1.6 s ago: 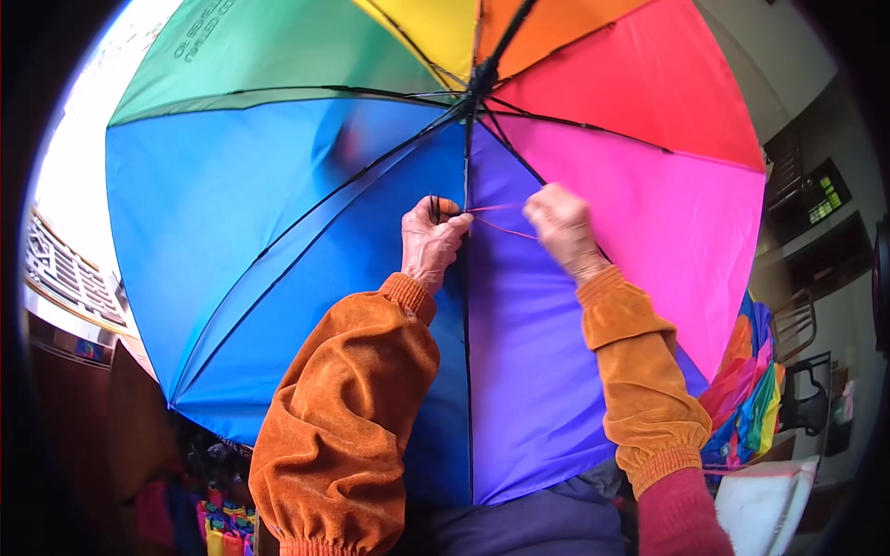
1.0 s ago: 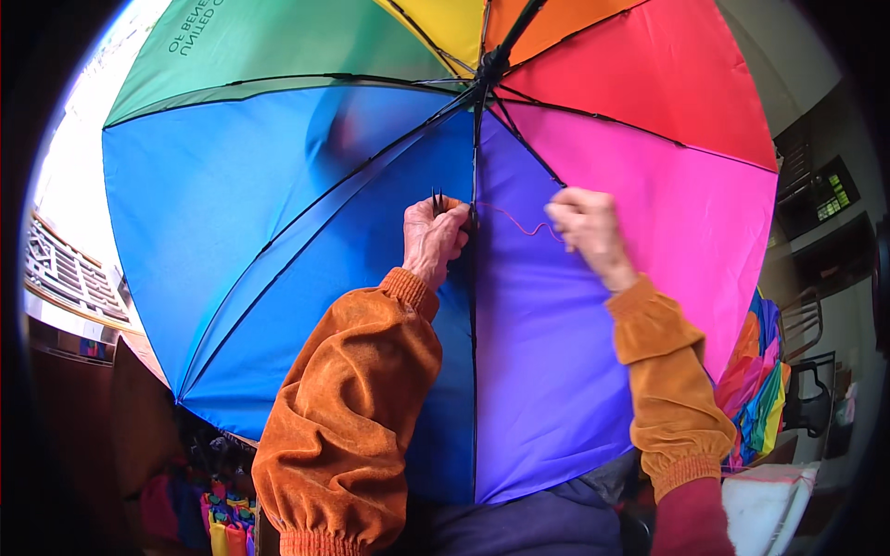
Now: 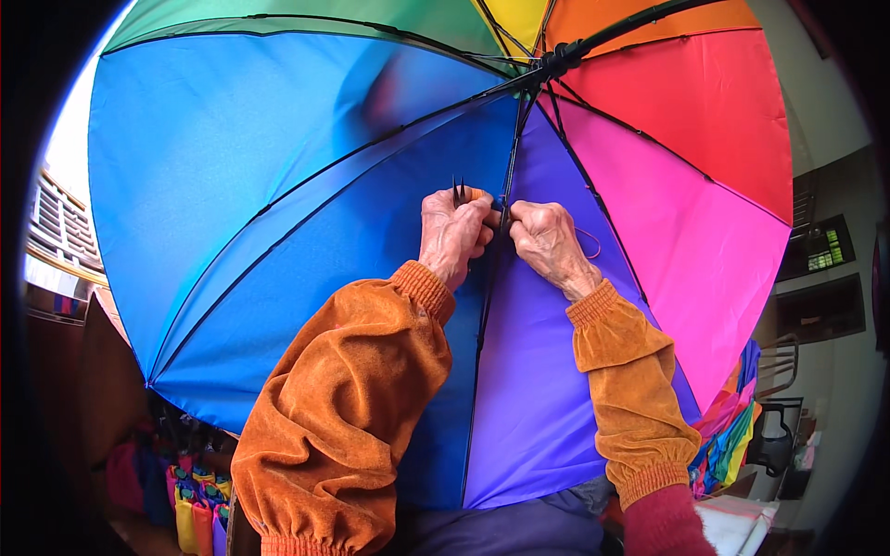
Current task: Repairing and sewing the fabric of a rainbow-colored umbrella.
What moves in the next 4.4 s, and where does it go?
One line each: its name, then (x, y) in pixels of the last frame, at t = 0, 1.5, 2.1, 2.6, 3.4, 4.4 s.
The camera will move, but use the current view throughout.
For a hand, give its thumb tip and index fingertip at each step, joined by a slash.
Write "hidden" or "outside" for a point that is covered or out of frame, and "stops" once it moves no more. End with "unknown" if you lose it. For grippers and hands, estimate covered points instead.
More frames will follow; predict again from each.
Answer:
sewing needle with pink thread: (509, 210) (509, 199) (690, 213) (594, 217) (514, 199) (808, 117)
small black thread snips: (459, 196) (467, 192) (479, 198) (475, 200) (472, 199) (490, 198)
left hand: (489, 196)/(491, 204) (496, 191)/(490, 202) (506, 214)/(491, 210) (501, 208)/(491, 214) stops
right hand: (524, 222)/(526, 228) (523, 199)/(523, 193) (695, 223)/(693, 223) (601, 217)/(598, 223) (523, 199)/(520, 197) (808, 101)/(812, 136)

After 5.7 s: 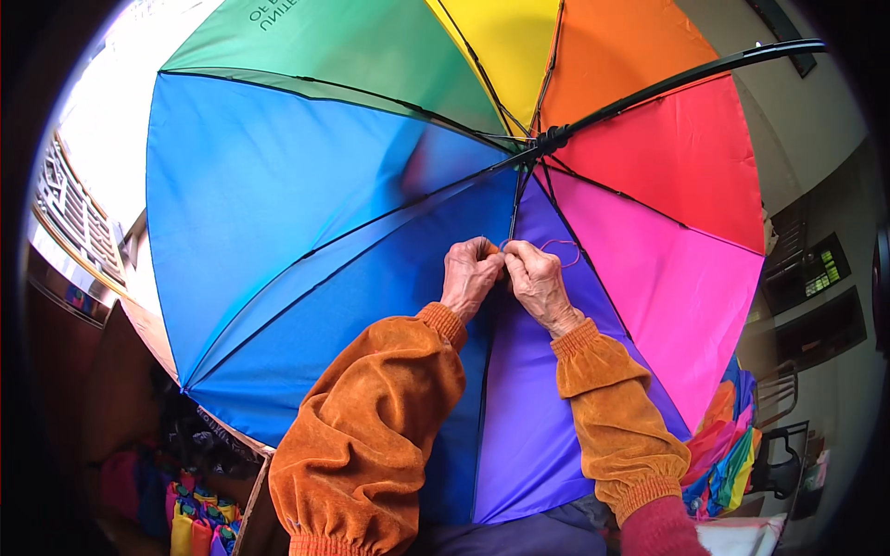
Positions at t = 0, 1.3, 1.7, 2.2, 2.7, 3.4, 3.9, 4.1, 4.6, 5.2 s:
rainbow-colored umbrella: (526, 172) (519, 169) (523, 173) (517, 178) (522, 177) (522, 177) (520, 177) (517, 174) (503, 175) (514, 178)
sewing needle with pink thread: (506, 246) (698, 200) (766, 174) (559, 217) (508, 254) (509, 245) (626, 119) (569, 143) (431, 102) (466, 106)
small black thread snips: hidden hidden hidden (475, 246) (475, 241) (480, 248) (480, 249) (483, 248) (487, 252) (495, 255)
left hand: (502, 253)/(498, 263) (489, 244)/(483, 248) (503, 251)/(498, 251) (494, 248)/(491, 255) (499, 247)/(495, 256) (504, 253)/(503, 263) (493, 254)/(490, 262) (492, 250)/(489, 256) (491, 259)/(484, 256) (495, 260)/(490, 261)
right hand: (515, 255)/(512, 250) (702, 200)/(699, 207) (771, 171)/(766, 171) (571, 221)/(570, 231) (520, 260)/(520, 265) (517, 241)/(515, 242) (715, 92)/(697, 91) (682, 14)/(641, 13) outside outside

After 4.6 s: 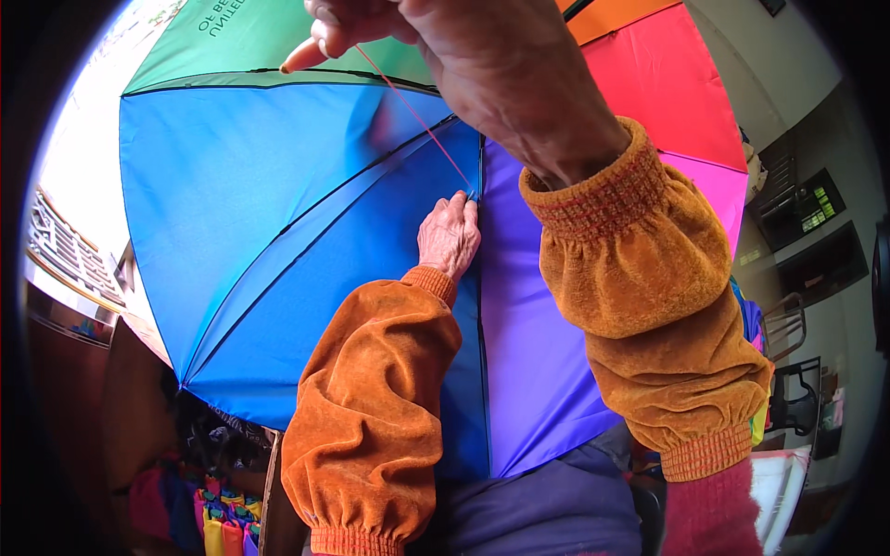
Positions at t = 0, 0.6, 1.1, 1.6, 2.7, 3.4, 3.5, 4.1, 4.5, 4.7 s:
rainbow-colored umbrella: (470, 125) (481, 125) (480, 127) (460, 123) (480, 141) (486, 127) (487, 132) (481, 143) stops
sewing needle with pink thread: (348, 35) (378, 32) (443, 48) (587, 101) (481, 237) (669, 208) (675, 220) (474, 306) (473, 298) (471, 298)
small black thread snips: (466, 202) (473, 202) (470, 200) (463, 195) hidden (439, 291) (439, 292) (434, 317) (444, 314) (438, 302)
left hand: (471, 207)/(465, 206) (474, 206)/(469, 209) (471, 205)/(466, 207) (465, 198)/(461, 198) (311, 240)/(306, 238) (468, 298)/(459, 301) (467, 301)/(460, 303) (453, 302)/(450, 299) (460, 297)/(460, 297) (460, 290)/(458, 294)
right hand: outside outside outside outside (492, 239)/(498, 246) (661, 205)/(655, 211) (661, 217)/(653, 223) (486, 308)/(490, 309) (482, 298)/(482, 302) (479, 298)/(479, 304)

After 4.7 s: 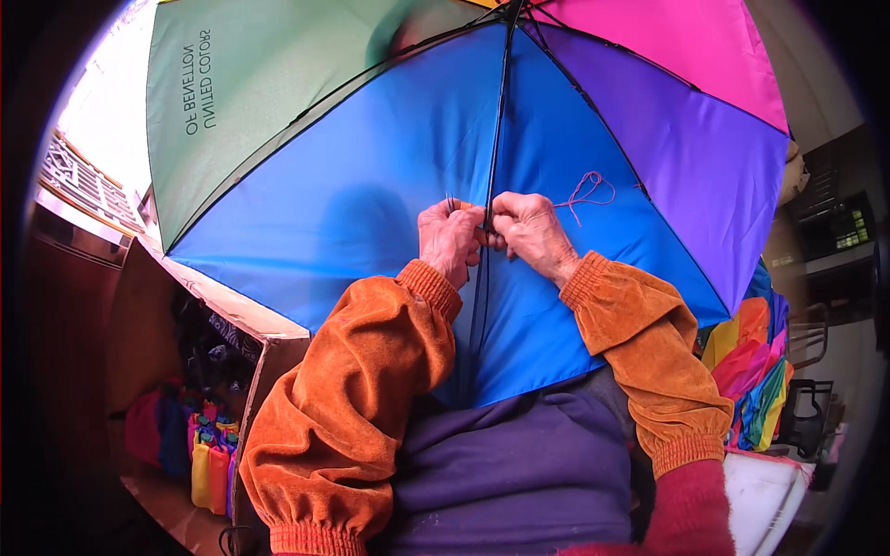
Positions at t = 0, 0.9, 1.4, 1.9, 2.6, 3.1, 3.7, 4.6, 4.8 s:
sewing needle with pink thread: (488, 217) (493, 206) (495, 210) (494, 211) (494, 218) (499, 218) (704, 188) (498, 216) (497, 217)
right hand: (496, 218)/(497, 225) (493, 192)/(505, 213) (496, 196)/(506, 218) (496, 196)/(511, 216) (500, 215)/(500, 220) (512, 219)/(511, 216) (714, 172)/(705, 166) (505, 220)/(502, 225) (499, 213)/(495, 222)

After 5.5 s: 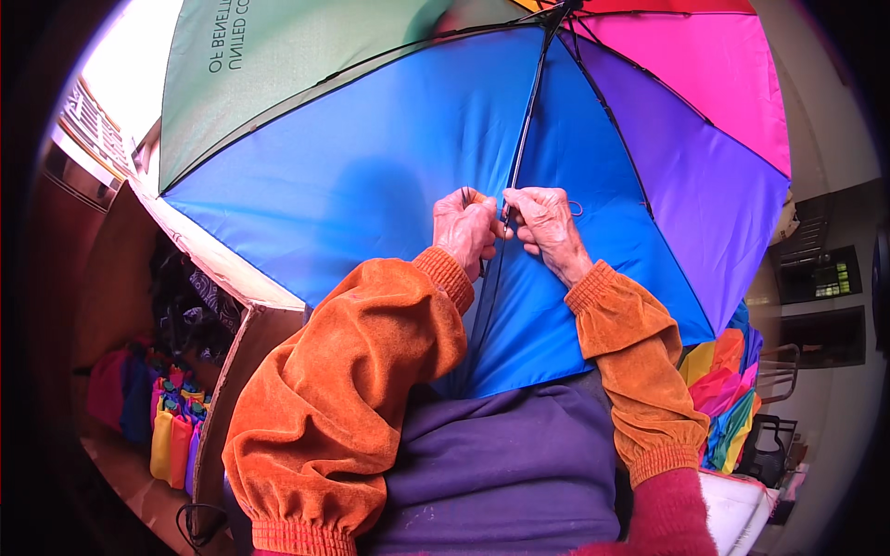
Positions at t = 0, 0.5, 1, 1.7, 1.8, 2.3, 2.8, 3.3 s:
right hand: (513, 189)/(515, 219) (514, 191)/(517, 219) (519, 215)/(514, 213) (520, 203)/(517, 202) (520, 201)/(517, 203) (509, 198)/(515, 219) (514, 195)/(518, 216) unknown

